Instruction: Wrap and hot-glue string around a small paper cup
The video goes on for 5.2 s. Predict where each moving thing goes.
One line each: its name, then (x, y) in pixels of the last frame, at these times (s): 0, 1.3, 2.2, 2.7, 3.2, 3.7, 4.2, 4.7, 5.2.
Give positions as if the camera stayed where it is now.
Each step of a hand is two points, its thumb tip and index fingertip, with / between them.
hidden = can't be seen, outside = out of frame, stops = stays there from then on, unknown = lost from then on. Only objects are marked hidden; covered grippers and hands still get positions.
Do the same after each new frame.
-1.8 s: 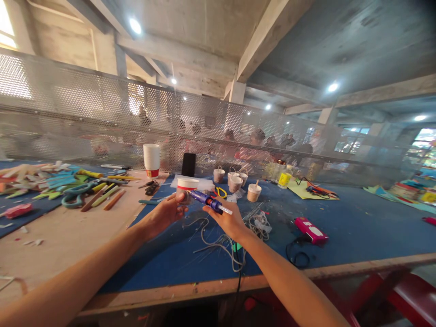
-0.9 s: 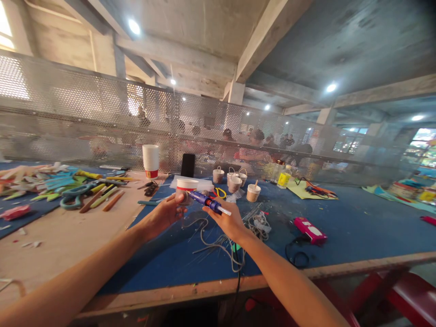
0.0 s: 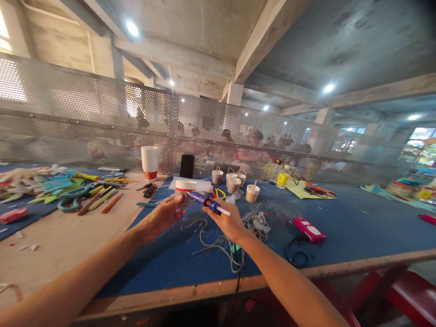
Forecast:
blue hot glue gun: (206, 203) (208, 201) (209, 200) (210, 198) (223, 188) (222, 202) (226, 207) (226, 207) hidden
right hand: (205, 209)/(210, 209) (207, 208)/(210, 206) (208, 208)/(210, 204) (207, 207)/(210, 207) (221, 192)/(222, 196) (221, 205)/(229, 214) (195, 206)/(201, 200) (197, 198)/(199, 202) (203, 193)/(204, 198)

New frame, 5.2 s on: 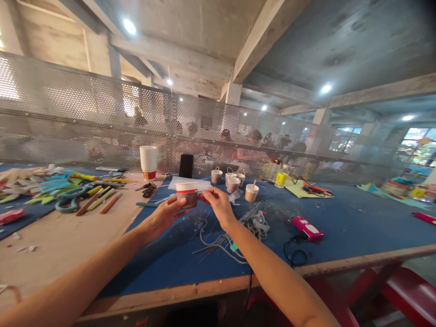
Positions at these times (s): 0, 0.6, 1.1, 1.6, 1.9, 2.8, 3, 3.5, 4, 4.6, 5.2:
left hand: (186, 199)/(193, 195) (186, 198)/(194, 194) (186, 199)/(195, 195) (186, 200)/(196, 195) (186, 201)/(196, 196) (189, 203)/(198, 197) (190, 204)/(197, 198) (186, 198)/(195, 196) (186, 198)/(194, 196) (184, 197)/(187, 194) (185, 201)/(184, 199)
right hand: (203, 192)/(204, 197) (204, 194)/(205, 200) (205, 195)/(206, 200) (205, 195)/(207, 201) (205, 196)/(207, 201) (205, 197)/(207, 202) (204, 197)/(206, 202) (202, 194)/(202, 200) (201, 196)/(201, 199) (187, 213)/(186, 216) (224, 212)/(233, 213)

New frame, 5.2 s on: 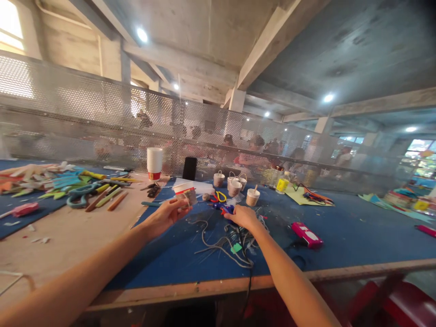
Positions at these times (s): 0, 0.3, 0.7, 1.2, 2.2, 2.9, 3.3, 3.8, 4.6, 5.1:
blue hot glue gun: (224, 208) (223, 201) (226, 188) (218, 198) (213, 205) stops
right hand: (225, 215)/(233, 216) (228, 206)/(233, 212) (228, 201)/(227, 199) (214, 206)/(213, 209) (210, 213)/(212, 210) (210, 213)/(214, 212) (211, 212)/(215, 211) (211, 212)/(215, 211) (212, 210)/(217, 211) (213, 209)/(218, 210)

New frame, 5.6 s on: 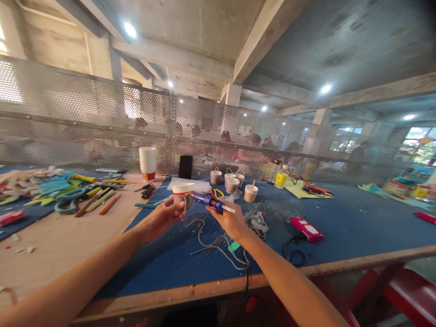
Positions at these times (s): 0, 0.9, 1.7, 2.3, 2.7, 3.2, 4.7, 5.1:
blue hot glue gun: (210, 202) (210, 201) (222, 193) (219, 203) (218, 209) (225, 213) stops
right hand: (209, 208)/(214, 207) (209, 208)/(214, 208) (221, 200)/(222, 203) (219, 206)/(227, 216) (222, 205)/(226, 206) (182, 208)/(189, 204) (203, 193)/(204, 201) (203, 195)/(204, 201)

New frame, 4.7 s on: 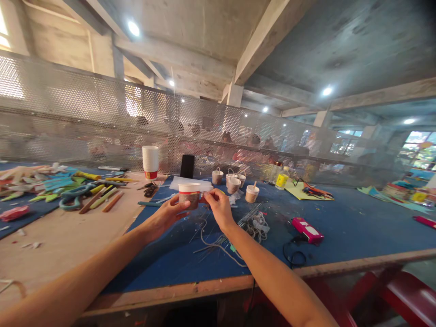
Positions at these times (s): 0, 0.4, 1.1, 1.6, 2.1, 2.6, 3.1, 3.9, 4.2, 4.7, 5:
left hand: (191, 201)/(197, 194) (190, 202)/(196, 195) (191, 203)/(197, 195) (192, 205)/(198, 197) (192, 204)/(198, 197) (190, 200)/(195, 195) (193, 203)/(198, 199) (194, 204)/(198, 199) (190, 201)/(195, 198) (185, 197)/(187, 196) (184, 198)/(186, 196)
right hand: (206, 193)/(206, 200) (206, 194)/(207, 201) (205, 195)/(207, 200) (205, 195)/(207, 200) (205, 195)/(206, 200) (206, 193)/(206, 199) (201, 197)/(201, 202) (202, 197)/(203, 202) (197, 200)/(197, 203) (191, 208)/(192, 211) (222, 208)/(227, 209)

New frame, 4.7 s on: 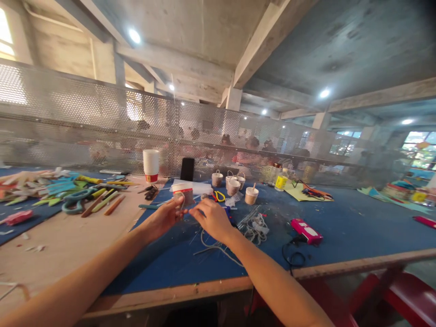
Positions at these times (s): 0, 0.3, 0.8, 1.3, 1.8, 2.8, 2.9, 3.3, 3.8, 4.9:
blue hot glue gun: (228, 214) (228, 214) (222, 203) (224, 188) (215, 198) (211, 203) stops
left hand: (185, 200)/(187, 198) (185, 200)/(186, 198) (185, 204)/(184, 201) (187, 205)/(187, 202) (190, 206)/(192, 200) stops
right hand: (191, 210)/(192, 213) (221, 210)/(227, 211) (225, 209)/(231, 215) (223, 196)/(225, 199) (210, 206)/(211, 212) (208, 211)/(210, 205) (208, 211)/(211, 207) (208, 211)/(212, 209) stops

